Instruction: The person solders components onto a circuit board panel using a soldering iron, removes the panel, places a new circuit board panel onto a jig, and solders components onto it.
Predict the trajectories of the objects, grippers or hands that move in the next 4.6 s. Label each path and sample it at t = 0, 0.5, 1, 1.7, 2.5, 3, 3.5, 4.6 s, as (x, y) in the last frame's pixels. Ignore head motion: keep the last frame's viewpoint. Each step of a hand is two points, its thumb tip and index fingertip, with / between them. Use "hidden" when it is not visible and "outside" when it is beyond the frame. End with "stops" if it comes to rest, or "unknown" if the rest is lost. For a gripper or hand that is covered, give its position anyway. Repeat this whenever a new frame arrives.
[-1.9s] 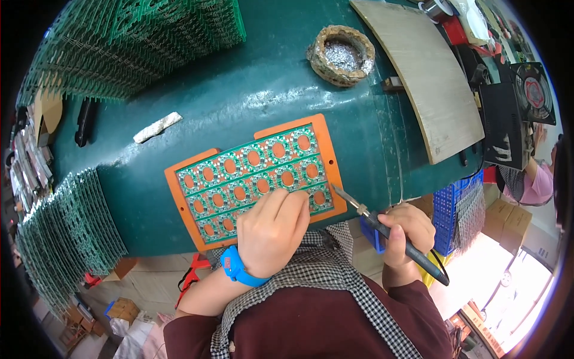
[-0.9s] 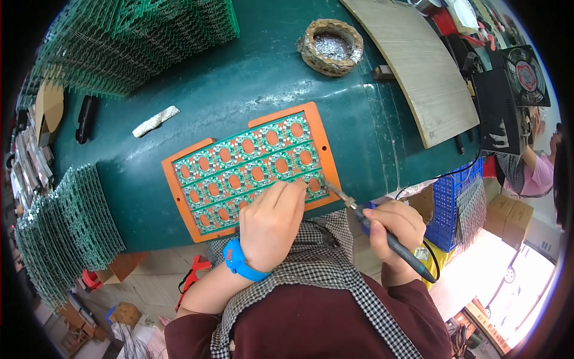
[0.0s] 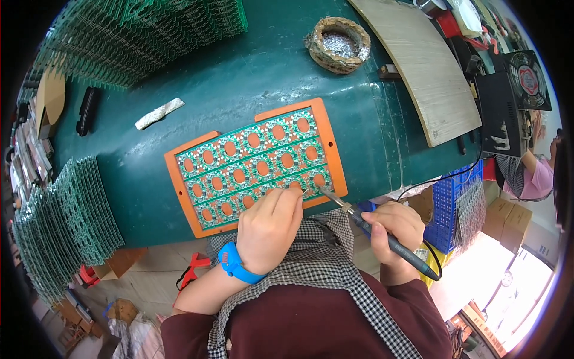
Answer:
soldering iron with dark gray handle: (375, 232) (378, 218) (370, 205) (365, 182) (371, 177) (366, 180) (359, 204) (363, 230)
thin solder wire: (306, 191) (298, 176) (306, 166) (297, 140) (295, 139) (294, 139) (290, 161) (299, 185)
left hand: (297, 201)/(297, 195) (286, 187)/(288, 181) (291, 178)/(295, 167) (284, 149)/(286, 140) (273, 156)/(279, 143) (279, 156)/(282, 142) (279, 176)/(282, 164) (285, 196)/(289, 189)
right hand: (369, 223)/(368, 215) (373, 209)/(373, 202) (361, 198)/(360, 189) (355, 171)/(353, 161) (367, 167)/(365, 160) (359, 171)/(358, 163) (351, 196)/(349, 188) (362, 220)/(358, 214)

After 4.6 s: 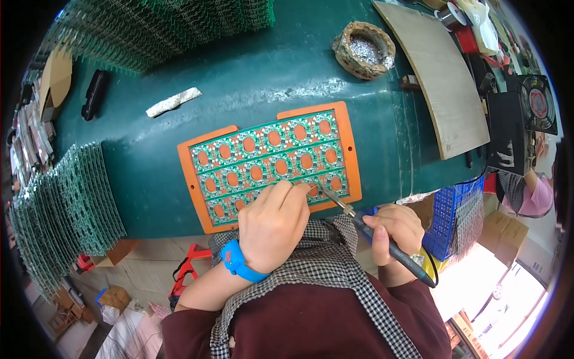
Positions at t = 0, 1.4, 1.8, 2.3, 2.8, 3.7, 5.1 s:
soldering iron with dark gray handle: (374, 235) (367, 237) (363, 218) (367, 207) (358, 191) (364, 189) (359, 229)
thin solder wire: (314, 187) (293, 188) (296, 170) (293, 165) (293, 146) (287, 145) (288, 180)
left hand: (299, 196)/(305, 189) (280, 198)/(282, 192) (285, 181)/(287, 174) (279, 174)/(280, 167) (277, 159)/(280, 148) (273, 159)/(276, 148) (272, 195)/(275, 182)
right hand: (374, 226)/(370, 219) (364, 226)/(362, 220) (358, 209)/(356, 200) (363, 201)/(361, 192) (351, 181)/(350, 173) (358, 179)/(356, 170) (359, 221)/(355, 214)

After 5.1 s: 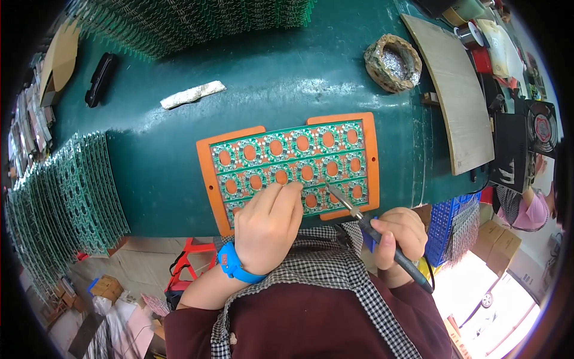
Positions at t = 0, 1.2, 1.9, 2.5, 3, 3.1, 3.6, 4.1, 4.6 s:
soldering iron with dark gray handle: (378, 236) (364, 253) (361, 234) (363, 210) (360, 202) (353, 203) (354, 218) (345, 232) (347, 232)
thin solder wire: (309, 185) (299, 204) (295, 182) (287, 157) (286, 151) (280, 149) (285, 166) (288, 178) (284, 186)
left hand: (292, 198)/(297, 186) (286, 211)/(287, 206) (281, 191)/(283, 186) (276, 169)/(277, 160) (274, 164)/(275, 152) (271, 165)/(271, 151) (273, 178)/(274, 167) (272, 191)/(278, 181) (269, 198)/(271, 189)
right hand: (378, 229)/(374, 222) (361, 245)/(358, 238) (361, 224)/(357, 217) (361, 201)/(358, 193) (354, 193)/(353, 182) (348, 193)/(346, 182) (349, 210)/(345, 200) (343, 225)/(340, 216) (340, 218)/(337, 210)

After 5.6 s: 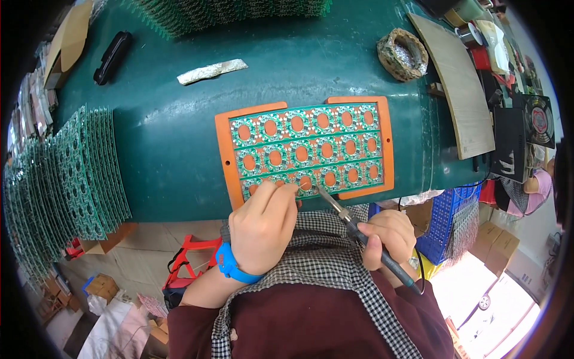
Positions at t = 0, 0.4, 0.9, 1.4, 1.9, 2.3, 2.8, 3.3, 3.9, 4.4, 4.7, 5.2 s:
soldering iron with dark gray handle: (367, 241) (358, 241) (356, 220) (355, 216) (356, 186) (356, 183) (343, 184) (352, 205) (351, 225) (346, 242) (337, 244) (349, 246)
thin solder wire: (304, 185) (297, 191) (292, 166) (297, 165) (288, 132) (282, 131) (279, 129) (279, 151) (281, 167) (286, 185) (273, 194) (266, 196)
left hand: (284, 196)/(290, 188) (282, 202)/(285, 195) (281, 179)/(279, 169) (281, 173)/(285, 167) (275, 144)/(278, 134) (269, 145)/(269, 134) (266, 145)/(269, 132) (264, 161)/(267, 152) (271, 183)/(271, 173) (271, 197)/(273, 190) (264, 204)/(262, 198) (261, 204)/(259, 198)
right hand: (365, 232)/(361, 224) (353, 231)/(349, 223) (355, 212)/(353, 203) (351, 205)/(348, 197) (350, 176)/(349, 165) (352, 175)/(350, 163) (338, 173)/(335, 162) (351, 196)/(347, 185) (349, 217)/(344, 206) (343, 232)/(339, 225) (334, 234)/(328, 226) (346, 239)/(344, 229)

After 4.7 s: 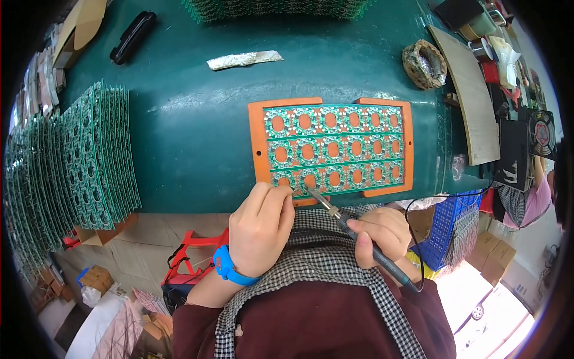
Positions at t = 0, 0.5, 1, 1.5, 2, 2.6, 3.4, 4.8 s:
soldering iron with dark gray handle: (361, 240) (371, 242) (375, 237) (359, 217) (366, 203) (359, 183) (352, 209) (347, 241)
thin solder wire: (298, 189) (291, 191) (297, 178) (298, 164) (288, 150) (291, 130) (282, 153) (288, 183)
left hand: (287, 199)/(287, 192) (284, 199)/(283, 193) (286, 191)/(286, 182) (283, 180)/(284, 167) (275, 164)/(276, 153) (274, 145)/(278, 133) (269, 164)/(272, 152) (275, 195)/(278, 183)
right hand: (357, 230)/(352, 222) (368, 235)/(366, 225) (374, 236)/(373, 225) (358, 210)/(356, 199) (361, 199)/(361, 187) (355, 177)/(353, 163) (352, 200)/(348, 190) (343, 228)/(340, 221)

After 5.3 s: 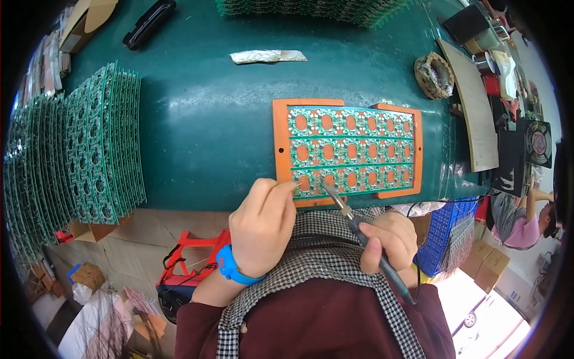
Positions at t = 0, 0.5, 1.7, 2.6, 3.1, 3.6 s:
soldering iron with dark gray handle: (368, 242) (353, 243) (364, 244) (361, 213) (360, 184) (395, 185)
thin solder wire: (300, 184) (293, 190) (282, 171) (286, 160) (288, 135) (287, 142)
left hand: (286, 197)/(290, 186) (280, 200)/(281, 191) (266, 180)/(267, 174) (277, 169)/(276, 161) (279, 148)/(278, 139) (274, 150)/(276, 137)
right hand: (364, 233)/(361, 225) (347, 234)/(344, 224) (362, 243)/(356, 233) (357, 208)/(354, 197) (353, 176)/(352, 165) (398, 177)/(398, 167)

